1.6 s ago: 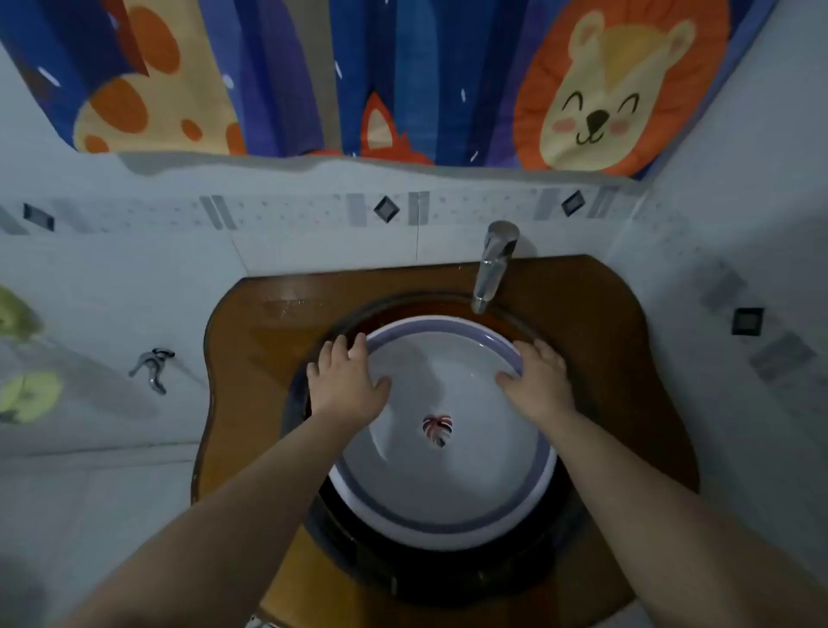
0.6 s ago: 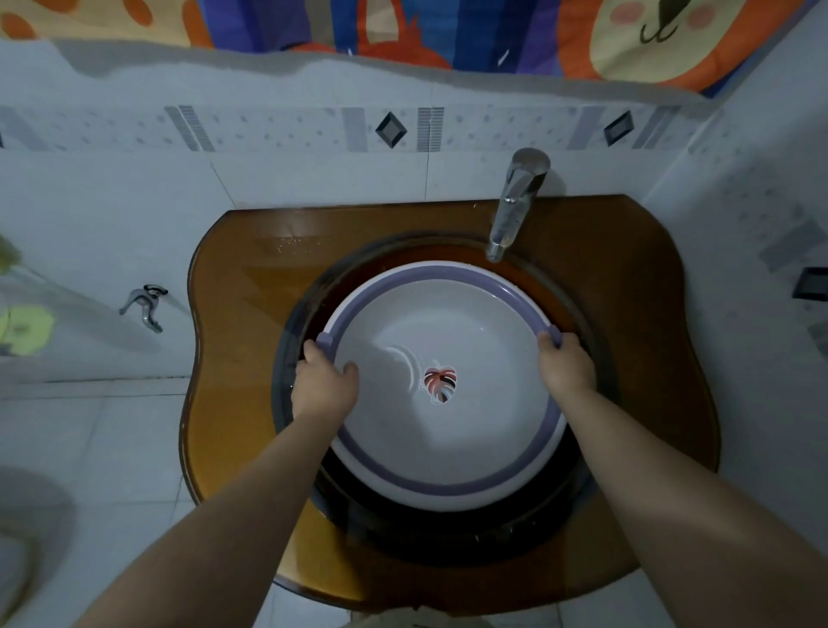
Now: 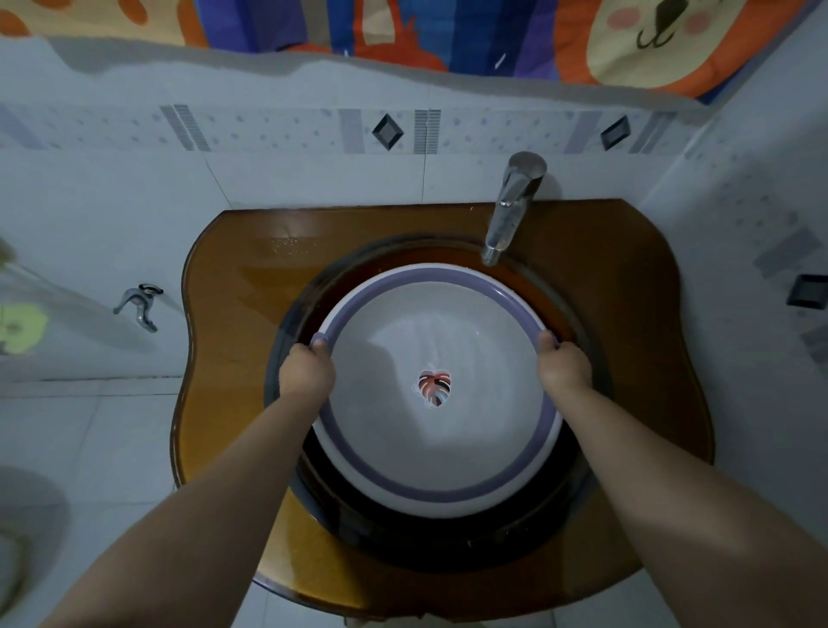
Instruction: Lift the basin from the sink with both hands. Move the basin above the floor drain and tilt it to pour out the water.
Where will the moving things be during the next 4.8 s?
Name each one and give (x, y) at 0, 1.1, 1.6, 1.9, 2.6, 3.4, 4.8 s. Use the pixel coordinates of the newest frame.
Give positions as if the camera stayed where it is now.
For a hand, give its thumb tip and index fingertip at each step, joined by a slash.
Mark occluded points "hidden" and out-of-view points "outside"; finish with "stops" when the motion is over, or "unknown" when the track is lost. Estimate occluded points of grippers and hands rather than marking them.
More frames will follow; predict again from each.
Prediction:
white basin with purple rim: (436, 388) (433, 422) (392, 429) (331, 428) outside outside (186, 525)
left hand: (315, 336)/(312, 362) (288, 331)/(293, 377) (211, 344)/(210, 392) (100, 388)/(118, 429) outside outside (98, 582)/(126, 583)
right hand: (546, 330)/(545, 355) (571, 332)/(563, 369) (532, 304)/(531, 340) (458, 269)/(470, 290) (95, 373)/(138, 398) outside/(1, 479) (199, 447)/(211, 457)

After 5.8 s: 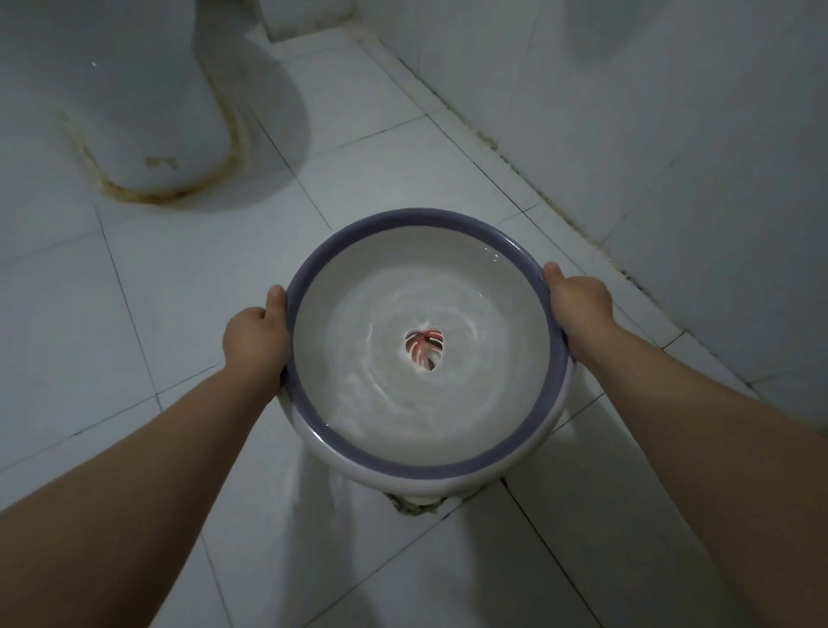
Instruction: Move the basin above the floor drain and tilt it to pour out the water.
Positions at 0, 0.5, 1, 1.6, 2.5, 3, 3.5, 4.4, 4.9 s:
left hand: (271, 283)/(285, 334) (283, 278)/(291, 330) (277, 274)/(284, 324) (270, 275)/(279, 326) (266, 273)/(274, 320) (269, 272)/(275, 319) stops
right hand: (550, 261)/(548, 302) (563, 269)/(558, 307) (560, 268)/(554, 308) (555, 267)/(552, 307) (553, 263)/(549, 306) (556, 263)/(550, 305) (562, 265)/(563, 309) (568, 263)/(566, 308) (569, 260)/(565, 306)

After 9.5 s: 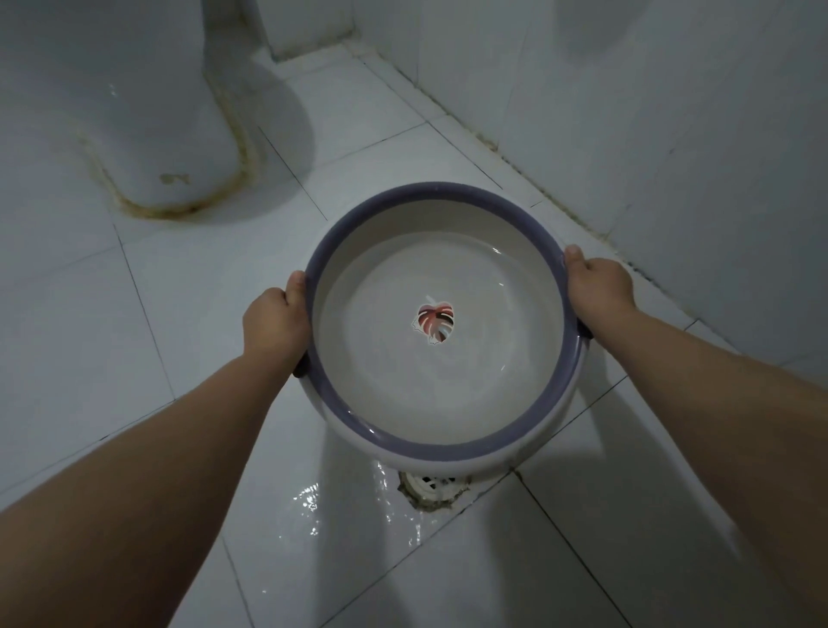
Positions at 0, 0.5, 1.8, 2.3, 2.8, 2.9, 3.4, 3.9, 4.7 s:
right hand: (573, 244)/(570, 292) (574, 245)/(569, 293) (566, 240)/(561, 285) (566, 238)/(562, 283) (568, 239)/(562, 283) (569, 239)/(564, 282) (572, 238)/(567, 279) (576, 238)/(567, 282) (568, 240)/(557, 278)

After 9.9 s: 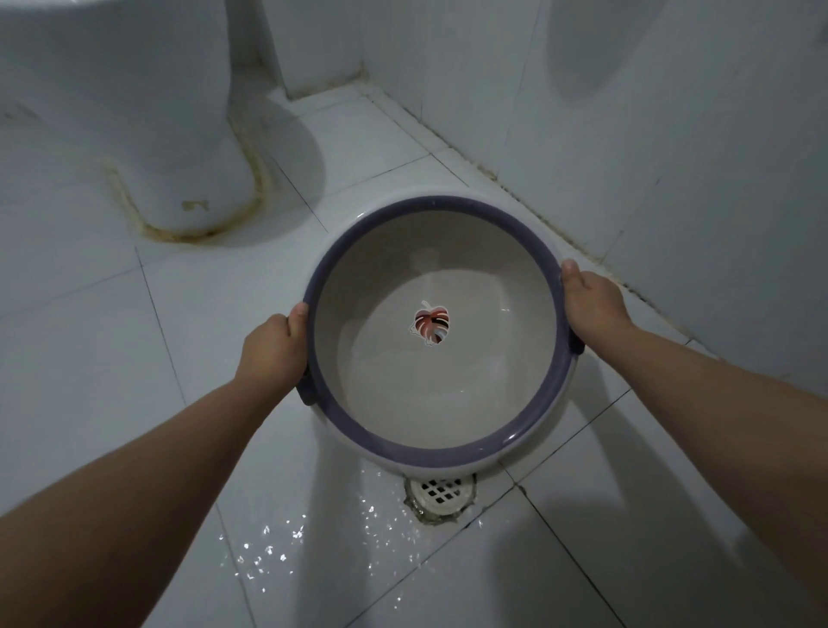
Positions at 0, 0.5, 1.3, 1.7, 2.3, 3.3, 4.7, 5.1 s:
left hand: (297, 298)/(295, 331) (299, 301)/(296, 336) (299, 302)/(302, 343) (301, 300)/(303, 340) (308, 304)/(304, 341) (305, 374)/(297, 359) (305, 383)/(299, 363) (300, 385)/(294, 364)
right hand: (569, 257)/(562, 285) (570, 258)/(562, 283) (569, 259)/(561, 284) (574, 257)/(564, 282) (573, 259)/(561, 281) (572, 264)/(556, 288) (569, 332)/(569, 309) (576, 339)/(570, 312)

